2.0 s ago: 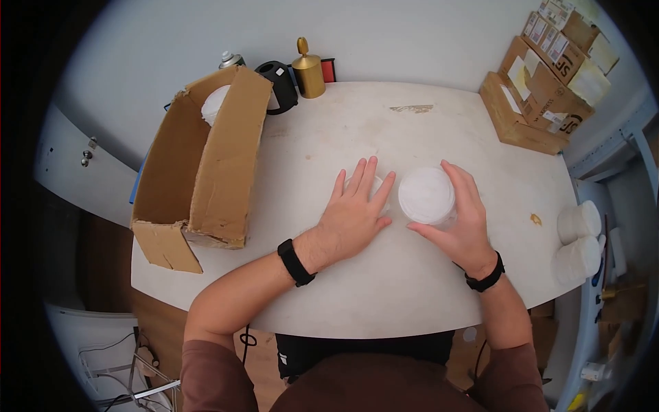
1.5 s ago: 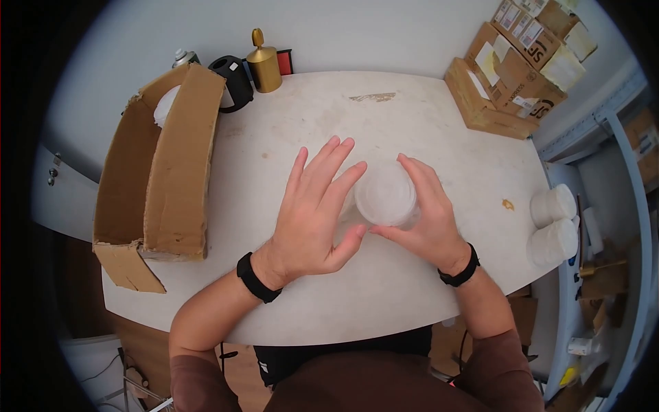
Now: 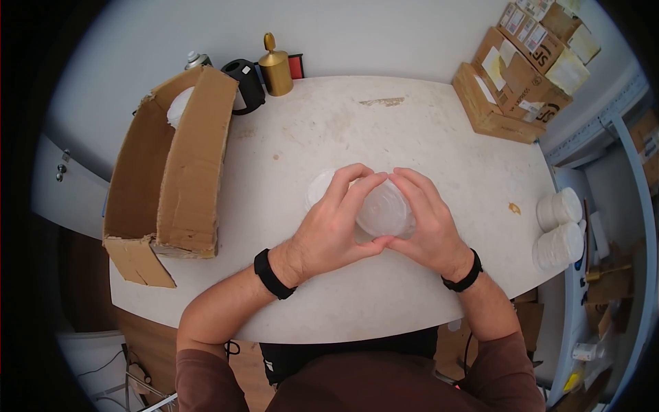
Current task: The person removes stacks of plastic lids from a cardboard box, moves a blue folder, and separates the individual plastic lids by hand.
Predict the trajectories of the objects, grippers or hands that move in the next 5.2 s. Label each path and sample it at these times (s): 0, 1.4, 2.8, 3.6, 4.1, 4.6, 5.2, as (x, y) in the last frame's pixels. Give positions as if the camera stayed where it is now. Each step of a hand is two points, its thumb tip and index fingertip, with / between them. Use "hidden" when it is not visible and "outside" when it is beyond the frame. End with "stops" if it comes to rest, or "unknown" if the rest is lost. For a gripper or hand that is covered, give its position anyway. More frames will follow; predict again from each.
stack of translucent plastic lids: (385, 209) (396, 205) (409, 188) (406, 190) (401, 193) (395, 217) (404, 191)
translucent plastic lid: hidden (373, 204) (340, 187) (335, 194) (335, 194) (335, 194) hidden
left hand: (383, 242)/(383, 180) (373, 238)/(375, 172) (338, 207)/(344, 157) (350, 217)/(366, 180) (347, 238)/(360, 162) (386, 248)/(393, 179) (346, 210)/(342, 178)
right hand: (383, 235)/(392, 177) (384, 235)/(400, 174) (399, 210)/(426, 168) (396, 212)/(424, 170) (392, 214)/(419, 171) (387, 239)/(399, 187) (388, 218)/(416, 163)

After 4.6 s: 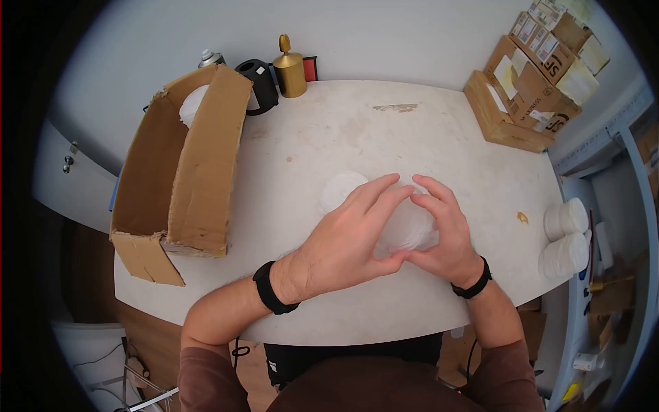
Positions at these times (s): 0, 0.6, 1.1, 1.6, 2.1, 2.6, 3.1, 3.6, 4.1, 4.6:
stack of translucent plastic lids: (408, 224) (417, 198) (418, 200) (404, 217) (406, 222) (403, 223) (411, 220) (414, 202) (415, 217) (413, 217)
translucent plastic lid: hidden hidden hidden hidden hidden hidden (405, 216) (355, 181) (350, 197) (347, 199)
left hand: (398, 254)/(408, 186) (358, 215)/(356, 182) (355, 221)/(343, 193) (398, 247)/(382, 209) (398, 248)/(395, 212) (399, 249)/(398, 191) (405, 252)/(394, 175) (357, 207)/(352, 143) (350, 221)/(348, 168) (357, 227)/(376, 186)
right hand: (398, 244)/(413, 194) (400, 224)/(430, 171) (400, 226)/(430, 173) (393, 244)/(416, 183) (395, 247)/(409, 188) (394, 248)/(408, 187) (393, 247)/(413, 185) (422, 218)/(421, 183) (421, 213)/(414, 186) (414, 219)/(411, 186)

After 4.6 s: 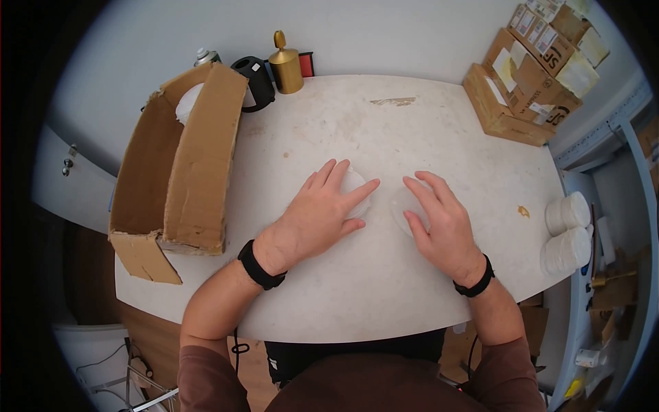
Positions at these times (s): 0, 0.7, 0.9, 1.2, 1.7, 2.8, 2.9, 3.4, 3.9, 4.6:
stack of translucent plastic lids: (412, 211) (414, 210) (414, 210) (424, 228) (407, 220) (404, 218) (405, 217) (419, 202) (411, 215) (408, 217)
left hand: (355, 222)/(373, 180) (358, 237)/(372, 171) (377, 245)/(389, 155) (402, 264)/(417, 189) (412, 267)/(398, 185) (404, 257)/(404, 178) (405, 257)/(402, 177) (399, 244)/(398, 161) (399, 244)/(398, 167) (402, 256)/(410, 174)
right hand: (412, 213)/(408, 180) (416, 211)/(413, 177) (420, 209)/(418, 173) (408, 236)/(430, 183) (386, 260)/(416, 185) (392, 247)/(414, 181) (392, 246)/(415, 182) (401, 229)/(419, 171) (395, 240)/(406, 184) (392, 248)/(411, 187)

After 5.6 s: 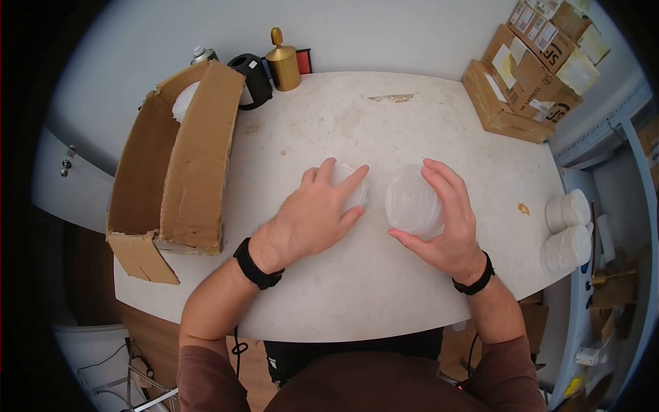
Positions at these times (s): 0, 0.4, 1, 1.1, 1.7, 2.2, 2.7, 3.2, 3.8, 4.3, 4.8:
stack of translucent plastic lids: (415, 202) (413, 201) (401, 219) (401, 218) (415, 201) (415, 202) (415, 203) (415, 203) (415, 203) (414, 202) (406, 210)
translucent plastic lid: hidden hidden hidden hidden (354, 177) (343, 187) (346, 189) (337, 191) stops
left hand: (356, 213)/(360, 168) (360, 230)/(360, 167) (398, 253)/(400, 173) (399, 252)/(400, 174) (362, 206)/(357, 139) (356, 212)/(350, 163) (359, 216)/(371, 167) (354, 222)/(373, 188) (355, 217)/(368, 186) (359, 232)/(362, 170) (392, 254)/(387, 155)
right hand: (396, 229)/(422, 170) (394, 229)/(420, 169) (392, 245)/(404, 185) (393, 244)/(407, 183) (396, 230)/(425, 167) (395, 231)/(424, 169) unknown

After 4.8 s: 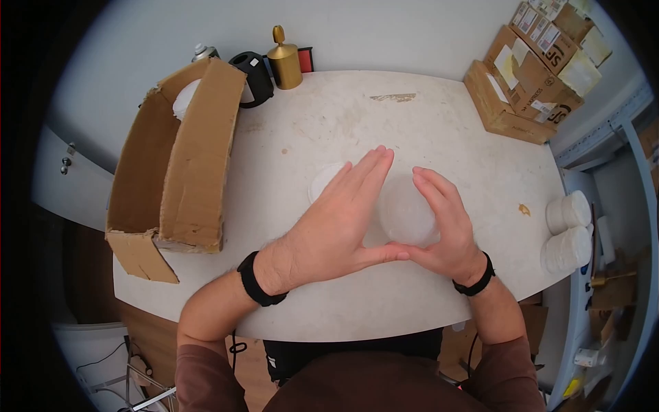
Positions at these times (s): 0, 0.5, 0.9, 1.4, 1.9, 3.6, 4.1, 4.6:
stack of translucent plastic lids: (408, 210) (402, 221) (404, 218) (411, 216) (413, 217) hidden (417, 200) (402, 223)
translucent plastic lid: hidden hidden hidden hidden (395, 214) (341, 190) stops
left hand: (393, 254)/(389, 155) (399, 256)/(407, 176) (398, 255)/(407, 197) (389, 256)/(386, 238) (383, 250)/(381, 233) (352, 222)/(363, 171) (355, 245)/(356, 163) (397, 259)/(403, 171)

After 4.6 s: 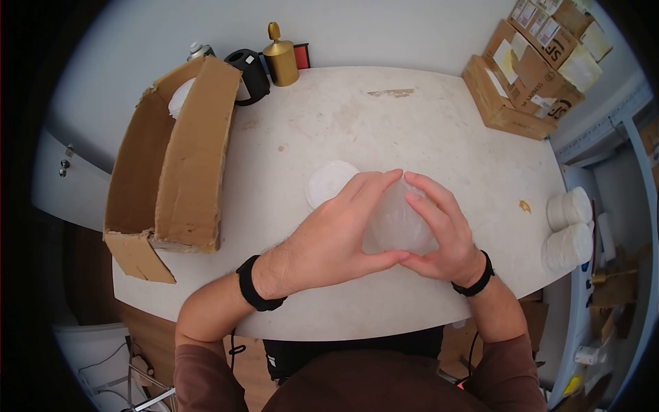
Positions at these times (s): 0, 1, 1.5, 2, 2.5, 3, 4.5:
stack of translucent plastic lids: (401, 220) hidden hidden (406, 213) (399, 222) (399, 218) (416, 203)
left hand: (396, 257)/(401, 167) (346, 214)/(337, 155) (352, 234)/(348, 161) (406, 266)/(396, 163) (399, 255)/(399, 172) (399, 251)/(395, 171) (393, 242)/(387, 152)

